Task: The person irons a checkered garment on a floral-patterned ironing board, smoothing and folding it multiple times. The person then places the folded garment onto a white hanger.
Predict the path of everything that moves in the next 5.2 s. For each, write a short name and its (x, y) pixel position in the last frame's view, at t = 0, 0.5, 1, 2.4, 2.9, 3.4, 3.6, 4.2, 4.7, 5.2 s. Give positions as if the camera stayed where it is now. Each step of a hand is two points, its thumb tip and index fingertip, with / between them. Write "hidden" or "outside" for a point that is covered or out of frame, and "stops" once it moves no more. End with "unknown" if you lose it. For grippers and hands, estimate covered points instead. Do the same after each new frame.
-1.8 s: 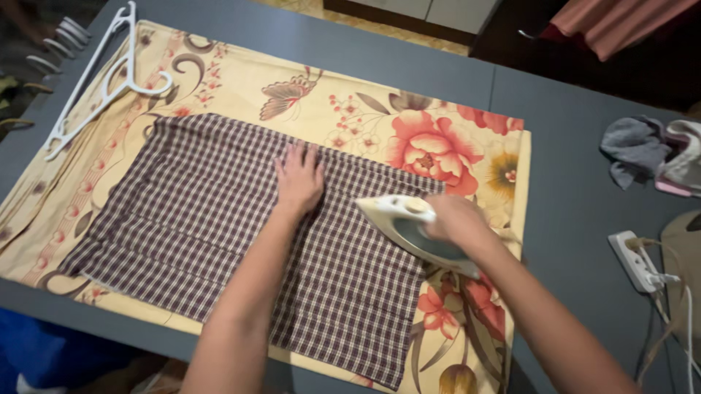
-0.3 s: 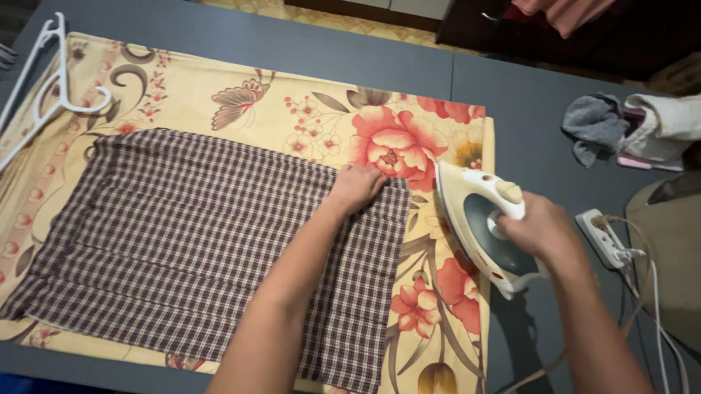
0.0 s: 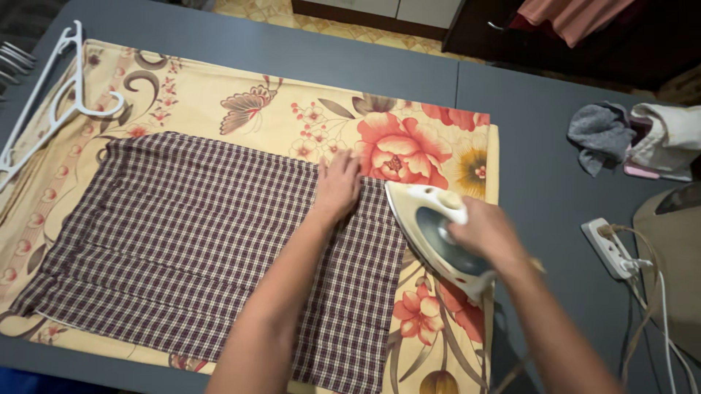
cream and white steam iron: (436, 234) (425, 224) (410, 209) (410, 278) (485, 160) (487, 184) (489, 187) (497, 180) stops
left hand: (359, 177)/(357, 161) (347, 181)/(340, 157) (342, 179)/(336, 156) (298, 203)/(278, 185) (312, 212)/(278, 187) (314, 209)/(280, 186) (312, 208)/(281, 186) (198, 225)/(174, 200) (126, 177)/(91, 162) (128, 156)/(133, 152)
right hand: (453, 227)/(459, 208) (435, 213)/(441, 197) (425, 201)/(431, 188) (426, 270)/(430, 254) (488, 177)/(502, 173) (476, 212)/(488, 206) (478, 214)/(489, 208) (302, 264)/(332, 235) (293, 259)/(326, 236) (269, 298)/(288, 282)

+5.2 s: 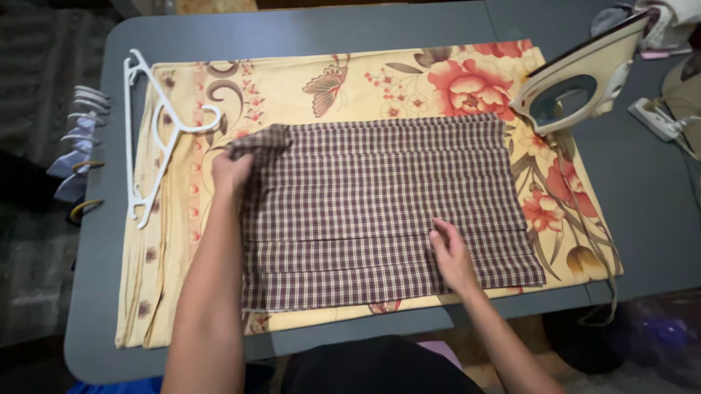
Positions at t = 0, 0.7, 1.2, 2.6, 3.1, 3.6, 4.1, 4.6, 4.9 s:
brown checkered skirt: (378, 213) (387, 255) (387, 278) (389, 227) (379, 165) (371, 163) (371, 193) (371, 193) (365, 197)
left hand: (250, 157)/(248, 154) (256, 341)/(262, 323) (214, 358)/(222, 356) (238, 218)/(232, 208) (239, 211)/(209, 225) (255, 226)/(251, 225) (237, 249)/(214, 250) (242, 257)/(238, 248) (239, 249)/(219, 243)
right hand: (433, 232)/(434, 219) (443, 233)/(409, 235) (548, 233)/(511, 226) (508, 162)/(504, 158) (521, 150)/(511, 152) (491, 174)/(497, 173) (518, 208)/(538, 194) (407, 250)/(413, 215) (496, 209)/(514, 193)

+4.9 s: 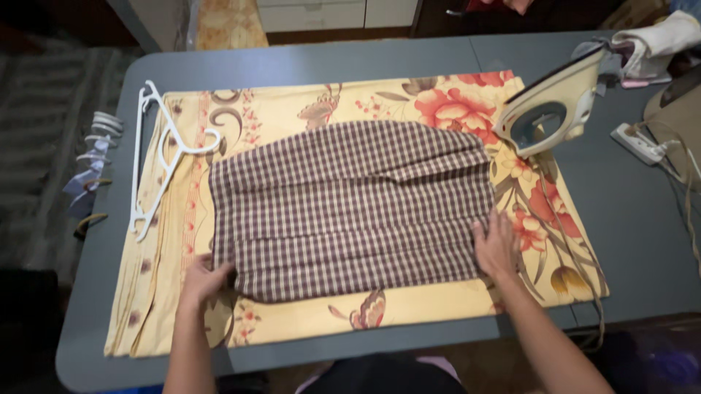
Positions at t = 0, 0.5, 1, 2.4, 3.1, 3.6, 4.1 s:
brown checkered skirt: (353, 213) (360, 204) (362, 202) (360, 196) (357, 193) (352, 190) (358, 191)
left hand: (229, 262)/(211, 257) (359, 136)/(348, 123) (403, 119)/(385, 127) (425, 120)/(423, 107) (437, 115)/(433, 94) (473, 149)/(467, 145) (446, 158)/(443, 158)
right hand: (477, 222)/(495, 207) (489, 136)/(484, 158) (464, 174)/(463, 165) (471, 142)/(487, 127) (453, 161)/(466, 138) (452, 172)/(456, 169) (492, 167)/(493, 162)

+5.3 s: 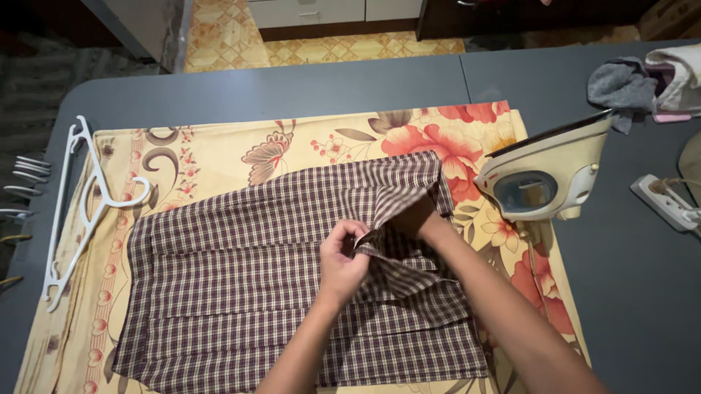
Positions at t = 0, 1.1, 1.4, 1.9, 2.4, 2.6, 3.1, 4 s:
left hand: (369, 238)/(364, 237) (346, 254)/(347, 253) (345, 258)/(345, 257) (348, 253)/(347, 255) (355, 253)/(351, 254) (358, 252)/(353, 254) (355, 253)/(354, 254) (376, 393)/(391, 355)
right hand: (389, 214)/(390, 210) (457, 244)/(470, 230) (448, 275)/(445, 257) (424, 263)/(435, 243) (365, 271)/(357, 263) (366, 274)/(357, 266) (380, 283)/(368, 270) (438, 303)/(466, 298)

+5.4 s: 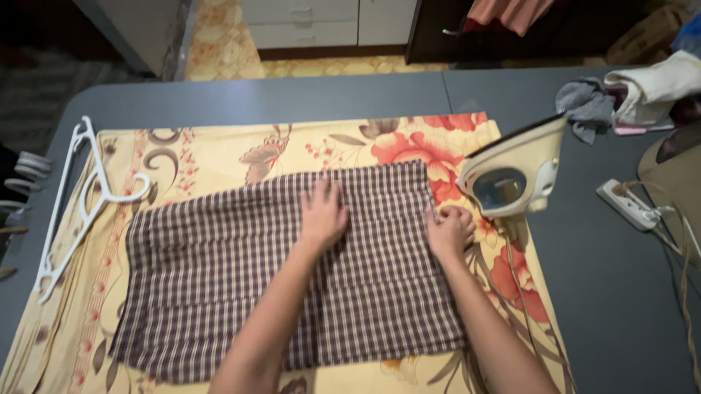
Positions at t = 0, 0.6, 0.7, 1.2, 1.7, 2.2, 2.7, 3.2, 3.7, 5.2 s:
brown checkered skirt: (287, 274) (286, 247) (281, 249) (312, 274) (246, 264) (237, 260) (278, 260) stops
left hand: (344, 208)/(331, 180) (373, 159)/(366, 155) (347, 160)/(346, 154) (153, 210)/(138, 225) (140, 238)/(109, 211) (148, 210)/(130, 181) (210, 208)/(198, 184) (210, 211)/(187, 187) (238, 316)/(216, 288) (432, 275)/(407, 244)
right hand: (428, 212)/(441, 214) (418, 199)/(438, 185) (396, 198)/(412, 178) (347, 205)/(369, 182) (265, 217)/(282, 190) (196, 221)/(203, 187) (234, 208)/(243, 177) (390, 187)/(413, 167) (342, 274)/(357, 242) (518, 239)/(543, 222)

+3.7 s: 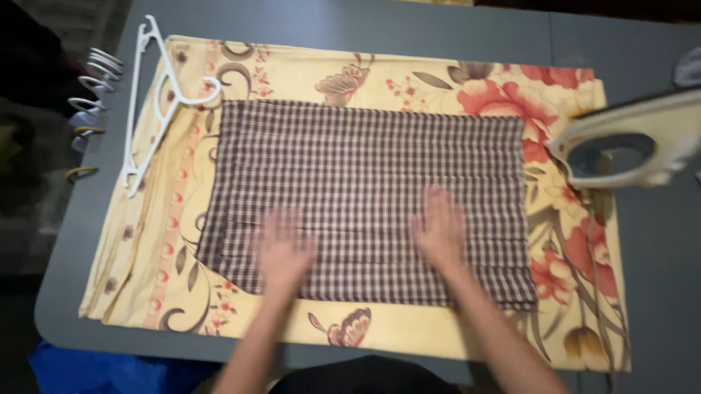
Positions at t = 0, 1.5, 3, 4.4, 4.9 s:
cream and white steam iron: (630, 148) (630, 148) (292, 210) (266, 231) (288, 246)
left hand: (310, 241)/(291, 212) (500, 231)/(481, 198) (225, 248)/(216, 244) (188, 268)/(165, 257) (182, 264)/(160, 258)
right hand: (414, 217)/(432, 188) (597, 209)/(627, 195) (284, 202)/(290, 184) (258, 220)/(265, 210) (287, 236)/(294, 228)

